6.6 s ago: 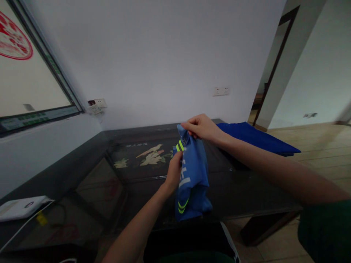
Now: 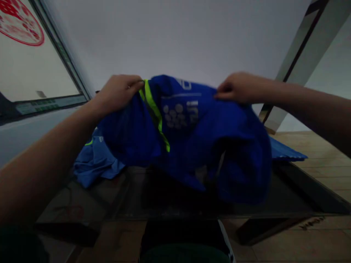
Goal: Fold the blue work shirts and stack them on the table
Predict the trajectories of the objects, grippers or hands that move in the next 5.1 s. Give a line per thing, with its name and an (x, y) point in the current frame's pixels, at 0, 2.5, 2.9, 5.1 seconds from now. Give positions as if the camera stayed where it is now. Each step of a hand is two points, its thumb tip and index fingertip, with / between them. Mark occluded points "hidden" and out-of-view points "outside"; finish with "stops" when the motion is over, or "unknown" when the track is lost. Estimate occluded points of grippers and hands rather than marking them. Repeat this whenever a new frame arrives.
dark blue work shirt: (189, 131) (185, 132) (217, 158) (105, 146)
left hand: (138, 74)/(130, 86) (174, 142)/(158, 109) (208, 143)/(192, 123) (121, 154)/(119, 147)
right hand: (219, 88)/(231, 94) outside unknown

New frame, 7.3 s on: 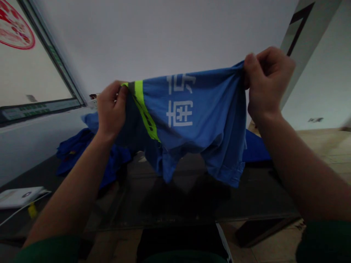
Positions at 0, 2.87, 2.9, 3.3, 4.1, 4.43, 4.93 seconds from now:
light blue work shirt: (186, 121) (85, 153) (84, 155) (85, 158) stops
dark blue work shirt: (256, 148) (256, 148) (256, 148) (256, 148) (241, 139) (240, 127) (221, 133)
left hand: (129, 91)/(135, 100) (117, 145)/(112, 142) (118, 148)/(114, 145) (121, 157)/(115, 147) (118, 156)/(114, 149) (118, 157)/(115, 149) (150, 154)/(153, 146)
right hand: (236, 64)/(234, 80) (204, 149)/(203, 149) (208, 149)/(207, 149) (253, 144)/(256, 146) (251, 142)/(254, 144) (251, 114)/(254, 118) (230, 70)/(229, 78)

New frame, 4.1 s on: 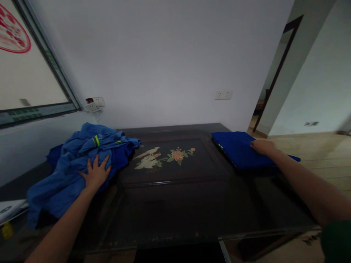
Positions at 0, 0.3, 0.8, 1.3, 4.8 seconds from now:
dark blue work shirt: (244, 149) (244, 136) (222, 142) hidden (89, 145)
dark blue work shirt: hidden (270, 163) (270, 163) (270, 163) (245, 151)
left hand: (112, 163)/(108, 155) (112, 165)/(109, 156) (146, 162)/(149, 153) (132, 167)/(135, 156) (105, 144)/(101, 140)
right hand: (251, 147)/(254, 149) (250, 119)/(253, 124) (229, 75)/(228, 83) unknown

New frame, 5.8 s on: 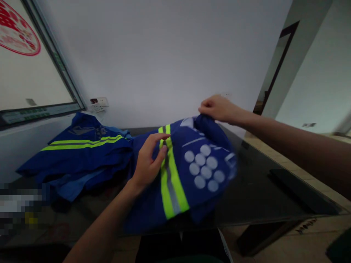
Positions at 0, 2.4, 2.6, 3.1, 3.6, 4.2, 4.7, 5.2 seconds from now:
dark blue work shirt: (184, 172) (71, 133) (66, 112) (85, 136) (84, 133) stops
left hand: (166, 146)/(170, 136) (73, 128)/(39, 113) (72, 111)/(37, 103) (103, 155)/(98, 148) (167, 160)/(167, 162) (176, 172)/(174, 178) stops
right hand: (202, 100)/(211, 106) (196, 144)/(194, 141) (197, 166)/(197, 164) (193, 173)/(192, 173) (187, 161)/(185, 162) (180, 169)/(183, 175) stops

